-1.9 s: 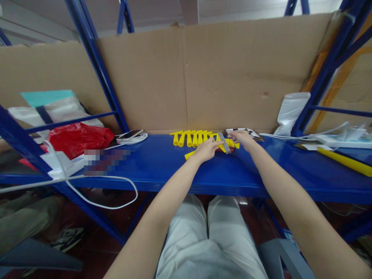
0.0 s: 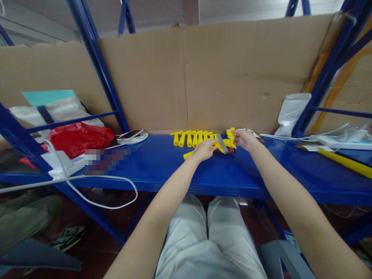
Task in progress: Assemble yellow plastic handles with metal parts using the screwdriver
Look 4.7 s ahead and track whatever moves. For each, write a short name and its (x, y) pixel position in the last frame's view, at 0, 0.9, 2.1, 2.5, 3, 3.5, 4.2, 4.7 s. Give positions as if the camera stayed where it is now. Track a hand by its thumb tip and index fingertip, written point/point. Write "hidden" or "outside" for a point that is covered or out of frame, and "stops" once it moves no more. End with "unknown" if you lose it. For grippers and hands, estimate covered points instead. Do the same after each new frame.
small yellow clamp plate: (231, 135) (222, 143) stops
right hand: (230, 131)/(231, 132) (217, 134)/(222, 139) (248, 141)/(247, 140) (247, 143)/(245, 143) (247, 142)/(246, 143) (248, 143)/(245, 143) (247, 144)/(245, 144) (232, 133)/(229, 136)

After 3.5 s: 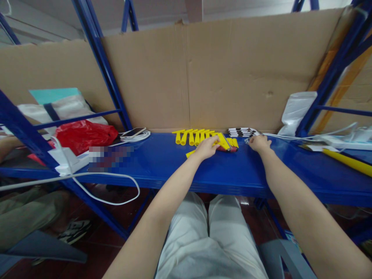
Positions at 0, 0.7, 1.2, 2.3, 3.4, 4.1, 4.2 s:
left hand: (218, 145)/(220, 143) (218, 145)/(220, 143) (218, 146)/(221, 144) (219, 147)/(221, 143) (217, 145)/(219, 135) stops
right hand: (250, 142)/(248, 143) (249, 143)/(248, 143) (234, 132)/(232, 134) (225, 137)/(219, 140) (221, 138)/(224, 140) (217, 138)/(223, 140) (217, 138)/(223, 140)

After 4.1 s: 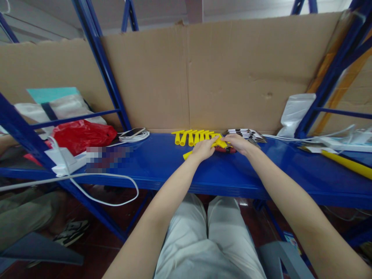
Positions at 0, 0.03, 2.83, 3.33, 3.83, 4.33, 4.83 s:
small yellow clamp plate: (221, 143) (221, 143) (215, 127) (216, 136) stops
left hand: (212, 147)/(218, 136) (212, 147)/(217, 136) (218, 137)/(216, 135) (219, 144)/(219, 142) unknown
right hand: (217, 139)/(222, 141) (217, 139)/(222, 141) (248, 145)/(247, 144) (224, 136)/(225, 137) (223, 137)/(224, 139) stops

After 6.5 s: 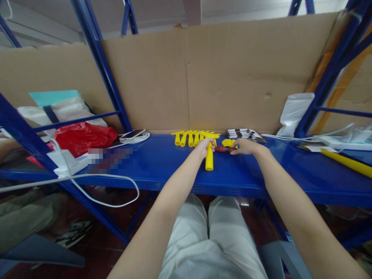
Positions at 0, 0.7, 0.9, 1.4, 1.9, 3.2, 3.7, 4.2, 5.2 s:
red and black screwdriver: (227, 148) (234, 134) (242, 132) (244, 127) (244, 128) (240, 125) (241, 128) stops
right hand: (231, 152)/(231, 149) (238, 122)/(240, 129) (251, 114)/(250, 120) (264, 109)/(256, 115) (262, 110)/(256, 115) (254, 110)/(254, 116) (255, 110)/(258, 119) stops

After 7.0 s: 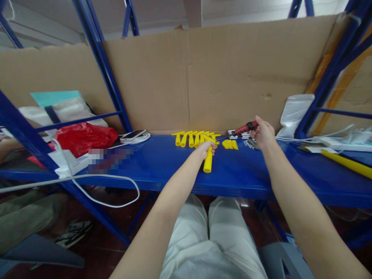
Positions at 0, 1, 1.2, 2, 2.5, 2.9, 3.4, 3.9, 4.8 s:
red and black screwdriver: (242, 129) (242, 128) (242, 129) (243, 131) (239, 137) (223, 147) (225, 153) (223, 150) (223, 150)
right hand: (254, 112)/(260, 123) (250, 114)/(258, 122) (251, 113)/(259, 123) (253, 117)/(257, 124) (244, 122)/(250, 128) (227, 141)/(234, 149) (221, 146)/(230, 152) (230, 145)/(229, 148) (250, 145)/(250, 145)

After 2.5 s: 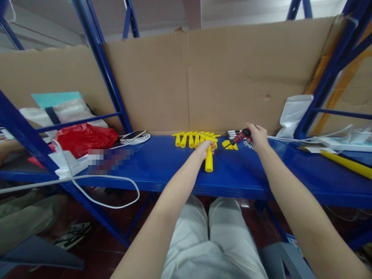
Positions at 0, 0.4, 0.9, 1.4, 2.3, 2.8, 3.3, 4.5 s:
red and black screwdriver: (239, 138) (223, 148) (225, 153) (223, 150) stops
left hand: (215, 144)/(213, 142) (215, 144)/(212, 142) (214, 144)/(212, 142) (212, 143)/(211, 141) (214, 144)/(214, 142) (217, 143)/(218, 142) (222, 144)/(219, 133) (223, 148)/(224, 137)
right hand: (244, 122)/(250, 129) (227, 142)/(234, 149) (221, 147)/(230, 152) (230, 146)/(229, 148) (249, 145)/(250, 146) (248, 147)/(249, 145) unknown

